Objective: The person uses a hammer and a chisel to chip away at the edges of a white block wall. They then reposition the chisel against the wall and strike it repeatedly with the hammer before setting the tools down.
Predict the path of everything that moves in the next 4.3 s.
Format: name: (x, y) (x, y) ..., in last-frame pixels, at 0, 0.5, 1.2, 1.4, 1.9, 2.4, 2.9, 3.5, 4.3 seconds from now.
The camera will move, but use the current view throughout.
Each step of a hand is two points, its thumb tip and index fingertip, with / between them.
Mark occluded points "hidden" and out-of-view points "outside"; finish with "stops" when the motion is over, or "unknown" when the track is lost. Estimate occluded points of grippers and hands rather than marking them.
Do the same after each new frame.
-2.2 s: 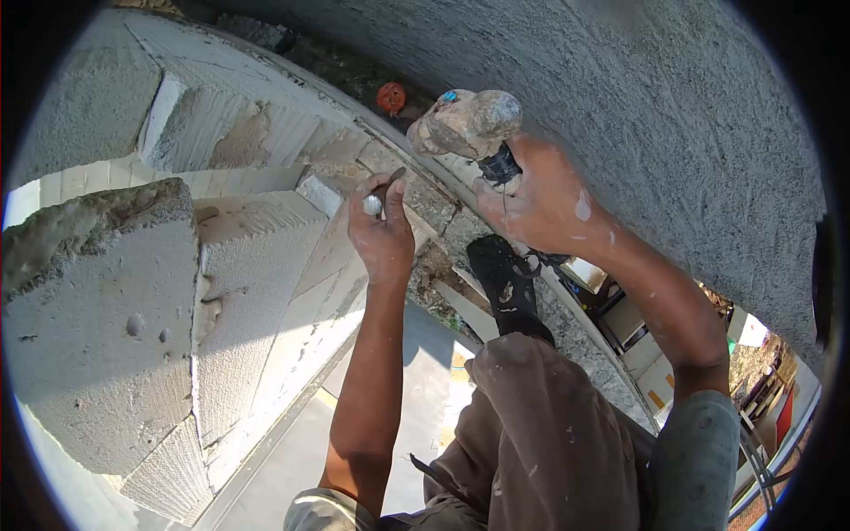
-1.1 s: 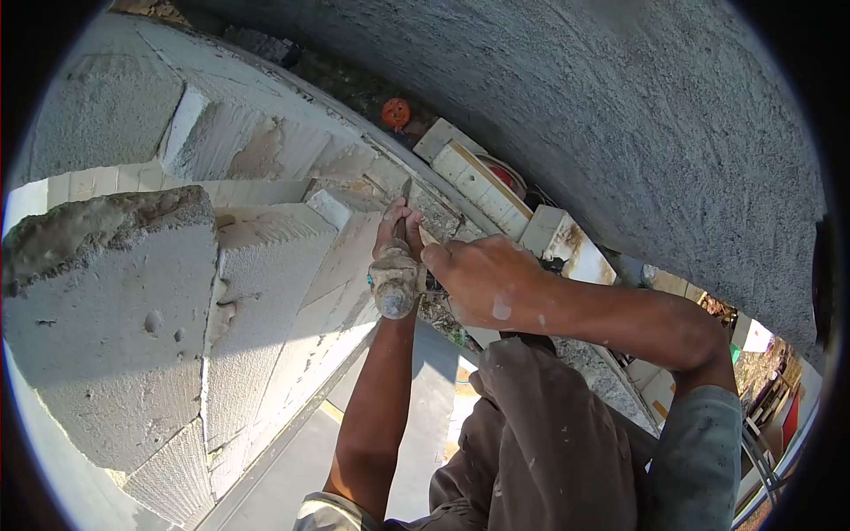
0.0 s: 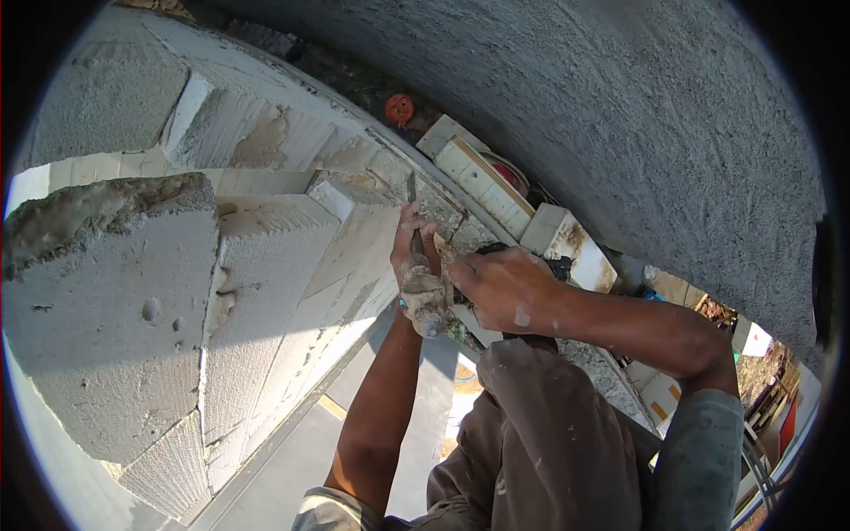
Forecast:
ball-peen hammer with black wrapped handle: (432, 295) (486, 264) (507, 248) (627, 236) outside outside outside outside (171, 519)
steel chisel: (414, 223) (395, 259) (419, 288) (476, 245) outside outside outside (156, 510) (159, 513)
left hand: (426, 224)/(422, 221) (410, 257)/(405, 252) (355, 418)/(343, 375) (164, 518)/(152, 495) unknown
right hand: (479, 297)/(469, 275) (496, 293)/(499, 266) (497, 315)/(496, 262) (597, 314)/(612, 234) outside outside outside outside outside

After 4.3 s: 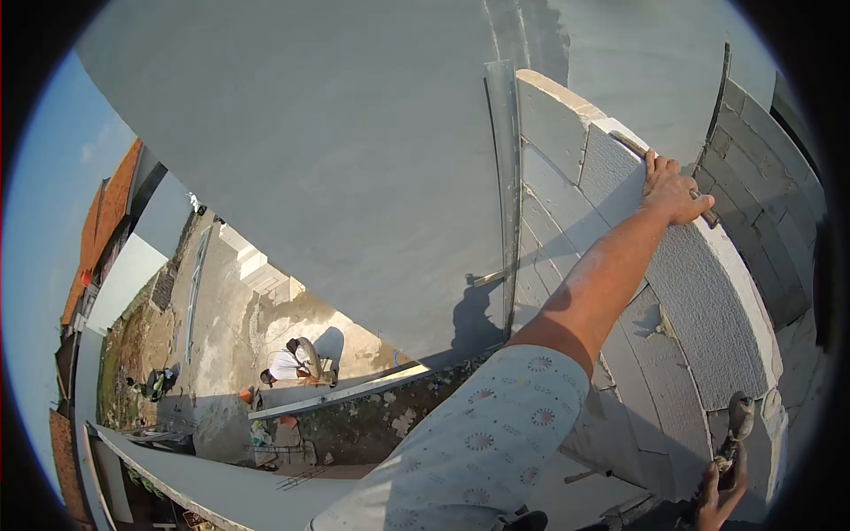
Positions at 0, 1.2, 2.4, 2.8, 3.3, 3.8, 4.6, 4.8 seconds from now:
ball-peen hammer with black wrapped handle: (733, 445) (748, 281) (770, 309) stops
steel chisel: (664, 173) (673, 179) (741, 503) hidden outside (666, 530) outside (662, 524)
right hand: (717, 465)/(738, 439) (753, 315)/(769, 276) (728, 500)/(745, 484) unknown

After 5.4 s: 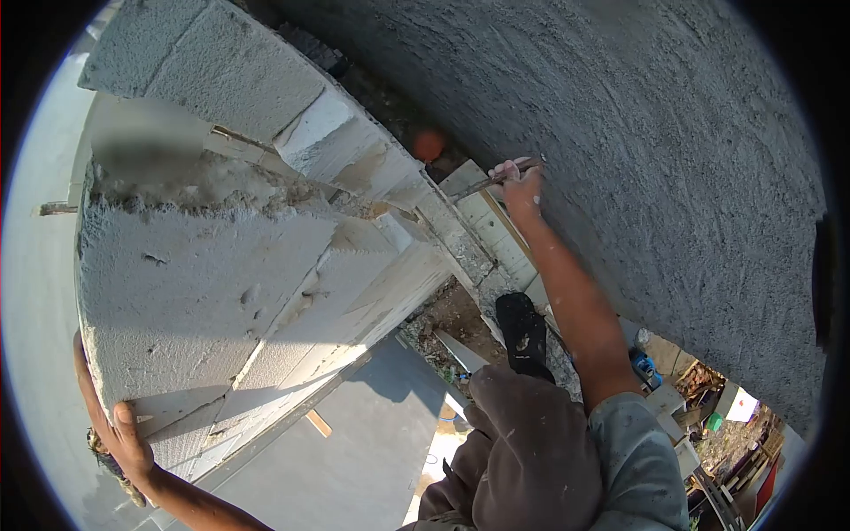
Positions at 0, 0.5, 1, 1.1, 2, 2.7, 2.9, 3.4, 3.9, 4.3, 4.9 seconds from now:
steel chisel: (497, 178) (523, 165) (513, 177) (525, 168) (534, 165) (493, 195) (523, 175) (509, 188) (462, 181) (467, 183) (473, 199)
right hand: (516, 154)/(521, 154) (546, 161)/(546, 162) (539, 167)/(538, 168) (551, 161)/(550, 162) (556, 167)/(555, 166) (514, 181)/(515, 180) (551, 165)/(550, 164) (525, 168)/(526, 169) (467, 173)/(466, 172) (469, 169)/(474, 172) (478, 186)/(486, 187)

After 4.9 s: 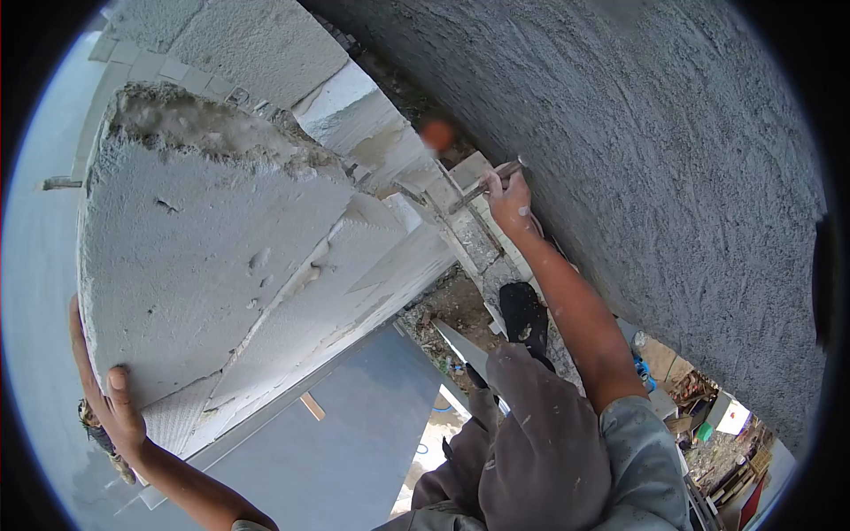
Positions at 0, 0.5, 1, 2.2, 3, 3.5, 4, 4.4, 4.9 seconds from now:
steel chisel: (483, 186) (499, 170) (483, 159) (475, 187) hidden (271, 512) (181, 513) (90, 469) (101, 437)
right hand: (489, 174)/(497, 175) (496, 164)/(501, 171) (477, 152)/(483, 155) (482, 171)/(487, 178) unknown

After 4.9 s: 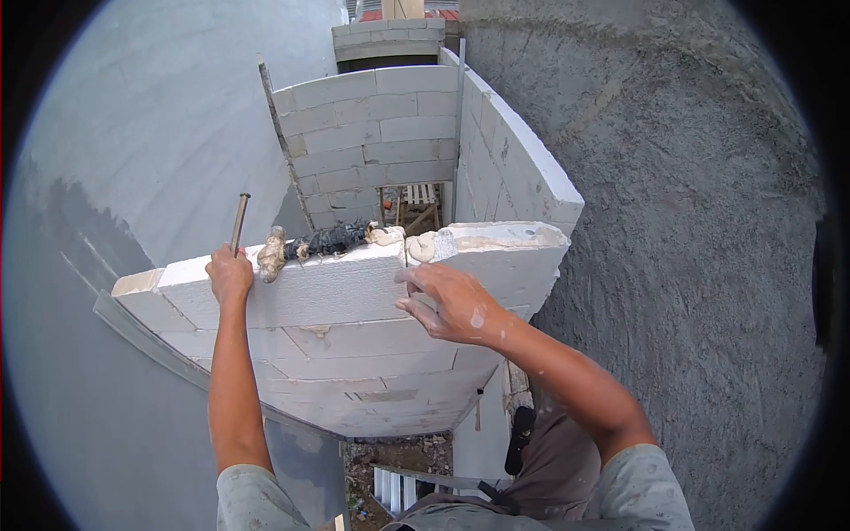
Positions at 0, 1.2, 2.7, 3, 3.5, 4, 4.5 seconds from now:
ball-peen hammer with black wrapped handle: (308, 247) (409, 300) (615, 302) (668, 265) (655, 248) (630, 297) (585, 336)
steel chisel: (238, 231) (239, 230) (441, 420) (486, 420) (465, 421) (517, 384) (525, 368)
left hand: (241, 251)/(230, 250) (241, 252)/(232, 251) (461, 418)/(460, 416) (477, 437)/(486, 431) (468, 438)/(462, 429) (517, 388)/(520, 389) (526, 359)/(530, 358)
right hand: (402, 307)/(402, 281) (400, 355)/(407, 341) (592, 305)/(597, 299) (648, 256)/(652, 249) (641, 238)/(647, 234) (618, 290)/(623, 286) (570, 344)/(580, 331)

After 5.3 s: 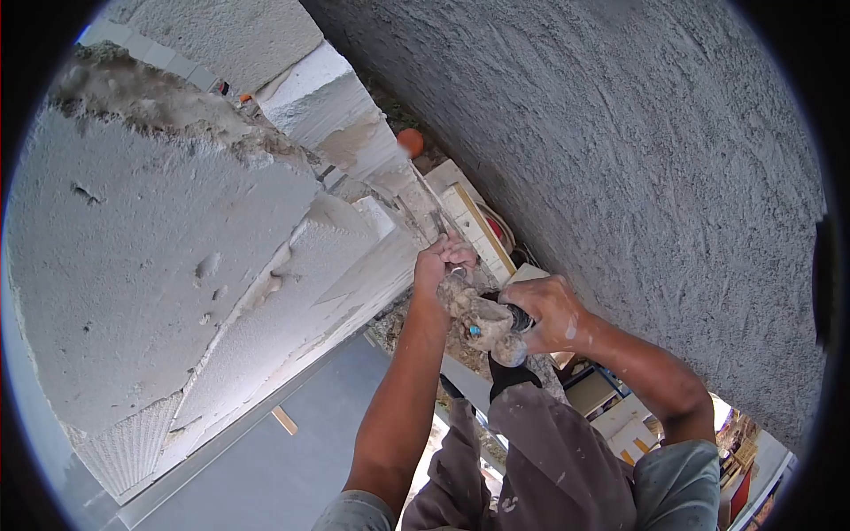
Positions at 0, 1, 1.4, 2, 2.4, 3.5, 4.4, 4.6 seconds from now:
ball-peen hammer with black wrapped handle: (494, 321) (530, 253) (472, 334) (413, 421) (420, 424) (521, 237) (542, 204) (531, 189)
steel chisel: (446, 242) (441, 246) (455, 305) (384, 416) (393, 418) (434, 249) (420, 177) (416, 167)
left hand: (445, 231)/(450, 232) (450, 240)/(452, 226) (436, 302)/(465, 311) (389, 432)/(396, 442) (400, 431)/(407, 441) (441, 249)/(454, 250) (443, 177)/(430, 182) (438, 168)/(427, 174)
right hand: (516, 337)/(501, 298) (521, 279)/(526, 261) (510, 325)/(483, 307) (444, 198)/(439, 190) (424, 183)/(428, 176) (513, 268)/(511, 235) (516, 234)/(539, 190) (510, 220)/(532, 170)

